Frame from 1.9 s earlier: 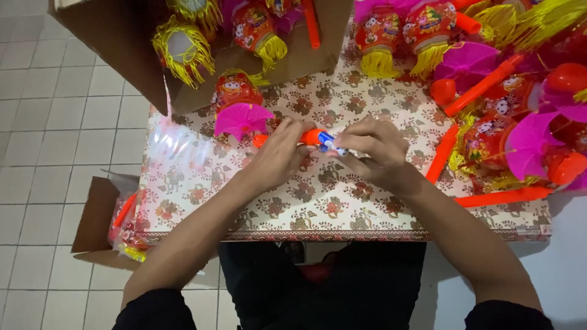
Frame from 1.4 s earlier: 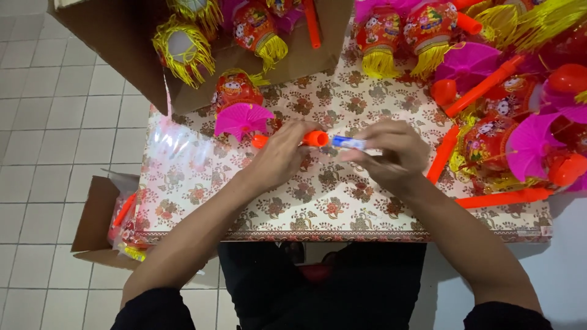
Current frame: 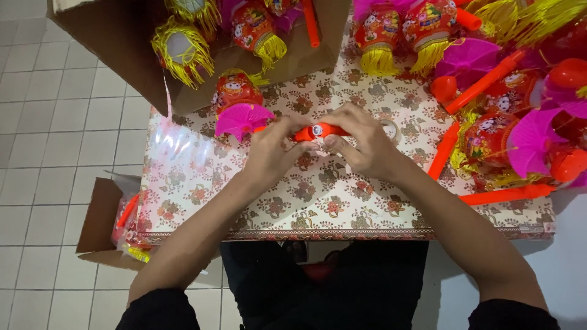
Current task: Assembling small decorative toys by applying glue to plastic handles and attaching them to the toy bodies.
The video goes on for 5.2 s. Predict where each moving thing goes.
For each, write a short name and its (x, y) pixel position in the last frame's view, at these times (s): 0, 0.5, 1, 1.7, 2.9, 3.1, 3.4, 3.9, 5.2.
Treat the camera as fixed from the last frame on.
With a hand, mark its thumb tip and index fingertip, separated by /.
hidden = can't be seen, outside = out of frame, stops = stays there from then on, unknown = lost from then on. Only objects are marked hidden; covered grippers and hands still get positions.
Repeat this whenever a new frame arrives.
red toy lantern with pink roof, yellow tassel and heart: (239, 101) (239, 101) (239, 101) (239, 101) (239, 101) (239, 101) (239, 101) (239, 101) (278, 100)
orange plastic tube handle: (341, 130) (339, 136) (337, 143) (333, 131) (335, 131) (332, 123) (334, 137) (332, 147) (365, 97)
left hand: (315, 145)/(308, 125) (315, 148)/(310, 136) (317, 147)/(322, 134) (312, 137)/(312, 123) (314, 140)/(314, 124) (308, 135)/(309, 120) (314, 142)/(314, 128) (315, 149)/(314, 137) (286, 130)/(261, 93)
right hand: (326, 140)/(319, 124) (323, 142)/(324, 127) (327, 139)/(325, 134) (328, 137)/(329, 122) (347, 112)/(364, 147) (331, 133)/(337, 118) (339, 125)/(348, 151) (334, 135)/(334, 160) (364, 90)/(359, 82)

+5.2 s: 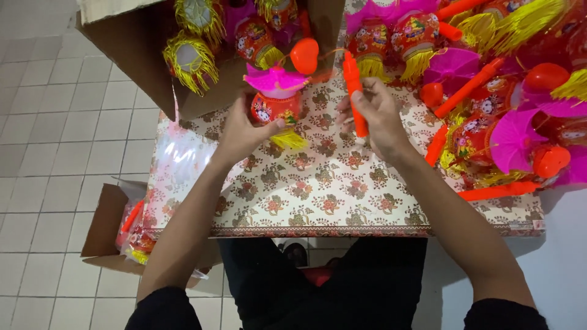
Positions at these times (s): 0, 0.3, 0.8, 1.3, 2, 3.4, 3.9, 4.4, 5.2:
red toy lantern with pink roof, yellow tassel and heart: (277, 103) (285, 106) (288, 110) (288, 111) (289, 110) (239, 103) stops
orange plastic tube handle: (356, 99) (343, 105) (346, 105) (340, 108) (345, 105) (333, 131) (334, 139) (332, 134) (329, 136)
left hand: (283, 129)/(261, 96) (274, 121)/(272, 97) (273, 127)/(277, 104) (275, 125)/(283, 102) (270, 125)/(278, 104) (301, 131)/(292, 88) (318, 148)/(304, 137) (315, 143)/(305, 128) (314, 140)/(308, 125)
right hand: (354, 91)/(351, 85) (351, 100)/(335, 99) (358, 98)/(338, 124) (347, 105)/(330, 115) (355, 99)/(338, 121) (337, 126)/(339, 152) (319, 144)/(318, 133) (318, 139)/(322, 129) (319, 145)/(319, 127)

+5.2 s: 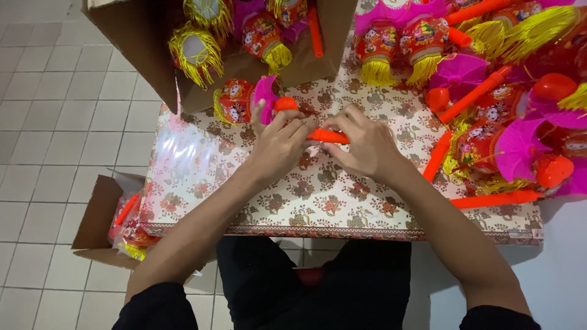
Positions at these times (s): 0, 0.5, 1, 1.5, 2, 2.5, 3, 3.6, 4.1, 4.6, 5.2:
orange plastic tube handle: (336, 138) (331, 135) (332, 135) (333, 136) (325, 211) (325, 211) (325, 186) (307, 143) (307, 129) (304, 128) (303, 123)
blue and white AA battery: hidden hidden hidden hidden (291, 214) (291, 214) (299, 183) (328, 134) (378, 130) (380, 132) (382, 135)
left hand: (320, 141)/(314, 125) (318, 141)/(311, 126) (317, 141)/(312, 126) (317, 140)/(312, 128) (311, 134)/(307, 117) (311, 144)/(303, 131) (310, 139)/(308, 131) (317, 156)/(321, 132) (313, 140)/(317, 119) (311, 137)/(313, 120) (303, 124)/(312, 125)
right hand: (323, 146)/(324, 128) (324, 141)/(325, 126) (322, 140)/(322, 127) (327, 139)/(324, 124) (300, 182)/(312, 130) (299, 191)/(313, 158) (310, 193)/(307, 185) (326, 145)/(327, 131) (374, 128)/(376, 119) (346, 115)/(340, 112) (329, 129)/(314, 130)

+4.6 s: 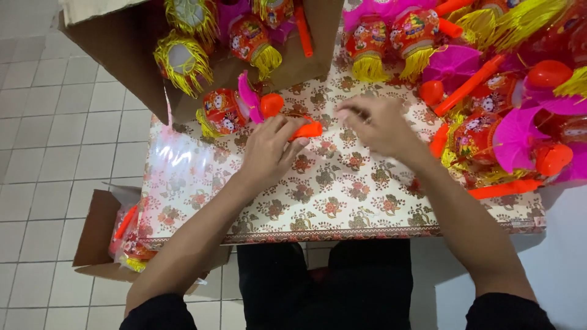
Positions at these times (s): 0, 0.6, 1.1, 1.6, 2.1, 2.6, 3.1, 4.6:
orange plastic tube handle: (299, 132) (297, 127) (287, 119) (299, 129) (321, 144) (342, 125) (331, 127) (323, 131)
blue and white AA battery: hidden (324, 142) (375, 109) (373, 119) (371, 128) stops
left hand: (306, 139)/(307, 121) (297, 127)/(307, 127) (293, 127)/(286, 109) (304, 137)/(296, 115) (316, 148)/(314, 137) (299, 132)/(306, 126) (304, 134)/(307, 120) (308, 137)/(309, 124)
right hand: (341, 114)/(335, 112) (325, 129)/(309, 131) (363, 117)/(370, 112) (367, 137)/(369, 120) (314, 137)/(312, 124) (333, 131)/(333, 120) (327, 133)/(325, 120) (320, 136)/(320, 127)

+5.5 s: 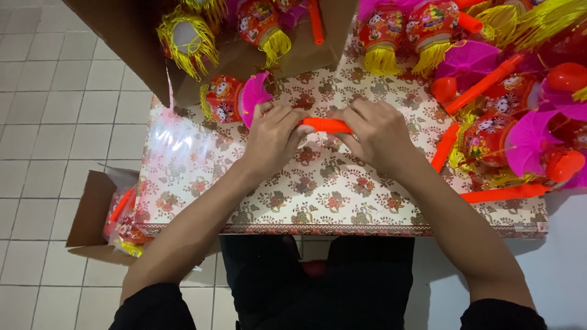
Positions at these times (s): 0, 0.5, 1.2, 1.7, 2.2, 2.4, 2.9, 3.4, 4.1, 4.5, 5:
red toy lantern with pink roof, yellow tassel and heart: (234, 99) (234, 99) (234, 99) (254, 107) (265, 94) (276, 99) (293, 105) (304, 108) (296, 104) (295, 105) (286, 104)
orange plastic tube handle: (334, 126) (339, 141) (339, 143) (353, 106) (350, 105) (352, 99) (354, 97) (346, 86) (328, 88) (330, 95) (332, 89)
left hand: (314, 128)/(311, 118) (317, 142)/(319, 129) (320, 145)/(320, 134) (242, 80)/(251, 59) (273, 121)/(253, 94) (292, 111)/(269, 81) (302, 124)/(278, 76) (316, 132)/(296, 91) (297, 130)/(285, 92) (302, 134)/(290, 90) (279, 123)/(276, 84)
right hand: (333, 135)/(338, 118) (337, 142)/(324, 141) (337, 128)/(325, 137) (358, 99)/(356, 113) (344, 121)/(349, 90) (344, 116)/(354, 82) (342, 121)/(361, 72) (320, 132)/(327, 120) (337, 117)/(343, 87) (332, 128)/(333, 122) (323, 137)/(321, 143)

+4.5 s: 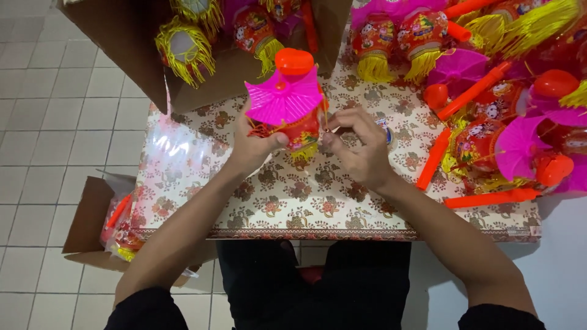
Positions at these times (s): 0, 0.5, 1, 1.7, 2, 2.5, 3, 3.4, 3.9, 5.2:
red toy lantern with pink roof, yellow tassel and heart: (288, 112) (279, 111) (287, 132) (281, 138) (278, 137) (291, 140) (273, 130) (267, 133) (269, 142) (268, 138)
orange plastic tube handle: (323, 103) (326, 97) (327, 93) (327, 114) (330, 117) (341, 123) (335, 125) (321, 129) (318, 177) (323, 167)
left hand: (295, 140)/(284, 98) (273, 129)/(270, 92) (267, 147)/(275, 122) (260, 141)/(259, 131) (253, 147)/(256, 131) (261, 138)/(275, 116) (244, 118)/(262, 108) (237, 116)/(253, 111) (227, 107)/(264, 99) (236, 121)/(257, 118)
right hand: (325, 134)/(327, 129) (316, 143)/(315, 148) (326, 133)/(324, 109) (319, 153)/(320, 133) (313, 154)/(318, 148) (326, 141)/(325, 139) (330, 137)/(333, 137) (320, 143)/(325, 141) (328, 130)/(321, 118) (312, 150)/(316, 155)

